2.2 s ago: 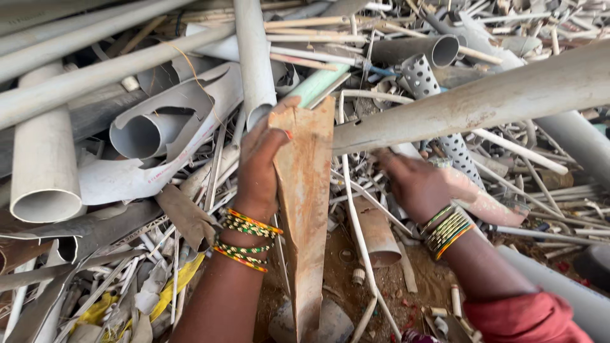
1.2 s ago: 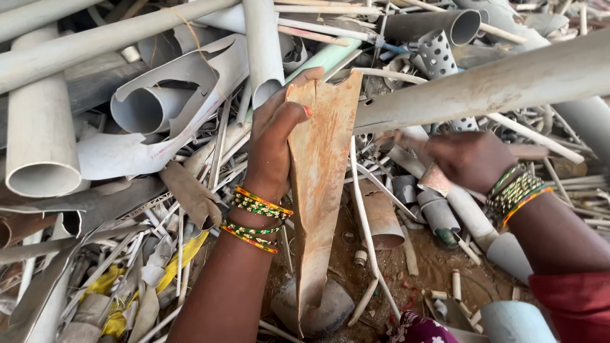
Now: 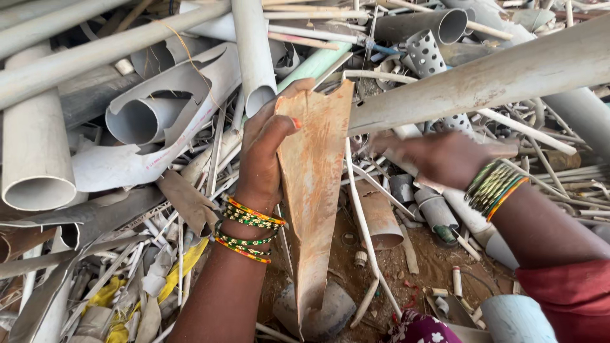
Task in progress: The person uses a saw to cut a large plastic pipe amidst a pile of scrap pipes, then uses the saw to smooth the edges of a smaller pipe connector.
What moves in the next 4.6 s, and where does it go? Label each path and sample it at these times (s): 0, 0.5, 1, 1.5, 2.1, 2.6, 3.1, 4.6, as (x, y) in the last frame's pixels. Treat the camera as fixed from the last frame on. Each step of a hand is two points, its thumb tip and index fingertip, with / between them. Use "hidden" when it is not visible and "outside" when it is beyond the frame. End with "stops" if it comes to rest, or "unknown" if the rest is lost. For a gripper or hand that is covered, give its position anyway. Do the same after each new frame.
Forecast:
rust-stained tapered piece of broken plastic pipe: (313, 181) (303, 184) (301, 188) (298, 189) (292, 180) (285, 172) (275, 176) (238, 177)
red saw blade with wooden handle: (391, 144) (330, 218) (319, 234) (314, 231) (301, 177) (292, 184) (289, 219) (288, 244)
left hand: (290, 122)/(309, 89) (278, 121)/(294, 90) (276, 125)/(291, 92) (272, 122)/(288, 91) (261, 117)/(272, 86) (241, 118)/(260, 84) (229, 119)/(252, 86) (179, 122)/(193, 87)
right hand: (399, 158)/(371, 148) (367, 245)/(339, 219) (327, 260)/(326, 226) (322, 255)/(323, 224) (313, 213)/(314, 182) (307, 217)/(305, 185) (303, 246)/(297, 219) (297, 268)/(291, 244)

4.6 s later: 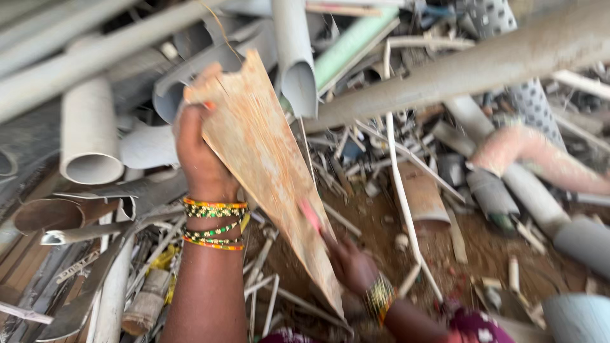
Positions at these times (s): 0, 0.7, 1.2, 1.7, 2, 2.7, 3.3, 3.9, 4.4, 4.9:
rust-stained tapered piece of broken plastic pipe: (264, 162) (275, 155) (288, 174) (270, 151) (273, 162) (258, 175) (200, 184) (228, 174) (333, 164) (327, 169)
red saw blade with wooden handle: (318, 227) (302, 177) (304, 195) (312, 216) (322, 223) (339, 255) (415, 312) (413, 307) (408, 297) (396, 223)
left hand: (203, 104)/(217, 66) (218, 100)/(232, 68) (237, 122)/(255, 89) (216, 102)/(236, 60) (217, 108)/(234, 66) (190, 104)/(196, 78) (288, 223)/(223, 225) (290, 232)/(270, 223) (309, 208)/(309, 200) (315, 199)/(307, 187)
right hand: (327, 251)/(321, 227) (319, 213)/(315, 185) (318, 231)/(315, 204) (323, 239)/(317, 215) (327, 242)/(323, 218) (349, 273)/(346, 263) (401, 280)/(399, 274) (408, 306)/(405, 292) (416, 300)/(411, 302) (409, 237)/(402, 230)

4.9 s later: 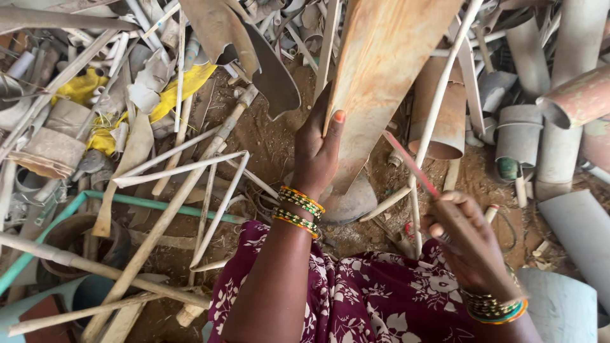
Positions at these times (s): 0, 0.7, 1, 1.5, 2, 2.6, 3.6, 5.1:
rust-stained tapered piece of broken plastic pipe: (381, 67) (441, 45) (450, 39) (472, 51) (466, 49) (428, 54) (389, 80) (381, 92)
red saw blade with wooden handle: (434, 191) (552, 126) (449, 178) (539, 122) (572, 109) (470, 178) (464, 187) (389, 183)
left hand: (338, 114)/(330, 85) (354, 128)/(352, 102) (354, 131)/(357, 107) (366, 140)/(368, 115) (366, 139)/(367, 113) (356, 127)/(353, 102) (356, 116)/(352, 87) (334, 113)/(339, 101)
right hand: (445, 219)/(436, 203) (534, 155)/(526, 151) (430, 185)/(419, 180) (519, 164)/(532, 135) (571, 136)/(546, 131) (450, 171)/(448, 168) (449, 192)/(456, 183) (379, 185)/(385, 176)

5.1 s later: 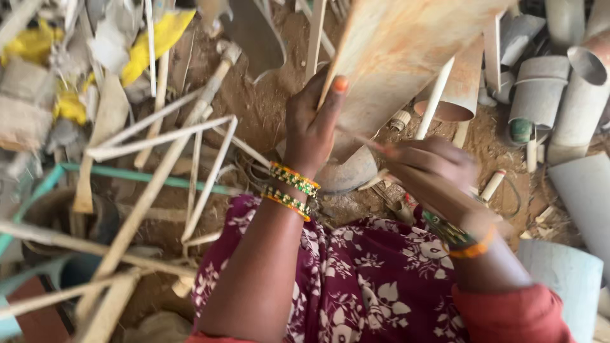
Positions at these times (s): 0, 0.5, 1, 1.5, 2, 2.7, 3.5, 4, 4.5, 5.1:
rust-stained tapered piece of broken plastic pipe: (400, 52) (406, 65) (384, 60) (372, 8) outside outside outside hidden hidden hidden
red saw blade with wooden handle: (400, 164) (419, 157) (389, 149) (428, 135) (413, 124) outside outside outside outside (556, 257)
left hand: (339, 80)/(346, 63) (357, 86)/(358, 53) (342, 80)/(340, 49) (321, 104)/(320, 103) (358, 123)/(344, 135) (381, 141)/(388, 133) unknown
right hand: (388, 165)/(396, 155) (392, 156)/(391, 153) (376, 160)/(378, 148) (404, 164)/(405, 136) (396, 135)/(407, 118) outside outside outside outside (531, 292)/(555, 255)

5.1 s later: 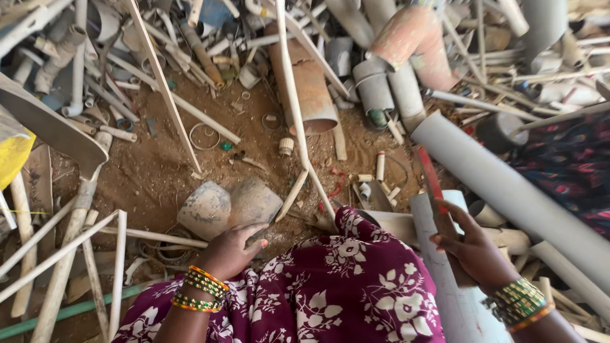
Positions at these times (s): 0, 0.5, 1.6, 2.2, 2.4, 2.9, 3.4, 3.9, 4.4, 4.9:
red saw blade with wooden handle: (438, 205) (401, 155) (328, 171) (336, 175) (338, 169) (313, 174) (339, 169) (360, 165) (355, 161) (331, 159)
small pale blue pipe stub: hidden hidden hidden hidden hidden (307, 184) (270, 223) stops
short white pipe with red band: (380, 166) (380, 166) (380, 166) (380, 166) (380, 166) (380, 166) (380, 166) (380, 166) (380, 166) (318, 166)
left hand: (266, 243)/(265, 226) (269, 236)/(268, 217) (261, 238)/(260, 223) (258, 240)/(258, 225) (260, 238)/(258, 223) (261, 238)/(259, 225) (260, 240)/(259, 227) (261, 238)/(258, 225) stops
right hand: (436, 242)/(439, 203) (405, 175)/(413, 143) (338, 183)/(336, 172) (338, 182)/(339, 173) (348, 177)/(350, 173) (321, 184)/(314, 180) (348, 170)/(349, 173) (361, 182)/(365, 176) (357, 174)/(360, 171) (340, 174)/(342, 176)

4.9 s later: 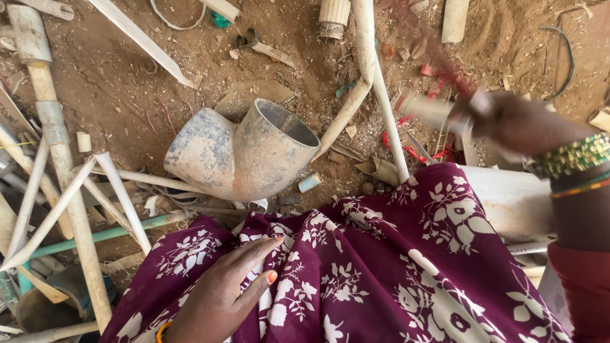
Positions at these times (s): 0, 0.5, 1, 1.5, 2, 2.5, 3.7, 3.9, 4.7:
red saw blade with wooden handle: (465, 91) (475, 88) (516, 73) (305, 218) (398, 264) (391, 268) outside outside outside
short white pipe with red band: (429, 111) (379, 149) (379, 149) (379, 149) (379, 149) (379, 149) (379, 149) (379, 149) hidden
small gray-white elbow connector: (476, 113) (477, 108) (479, 103) (276, 300) outside (209, 268) (188, 303) (179, 314) (177, 333)
left hand: (275, 278)/(279, 239) (274, 279)/(279, 240) (287, 290)/(293, 246) outside/(236, 306) outside (231, 279)/(211, 250) (148, 340)/(196, 265) outside/(189, 271) outside/(156, 284)
right hand: (473, 134)/(475, 130) (472, 120)/(472, 113) (490, 124)/(478, 98) (330, 303)/(307, 249) (367, 321)/(370, 262) (394, 329)/(411, 273) outside outside outside

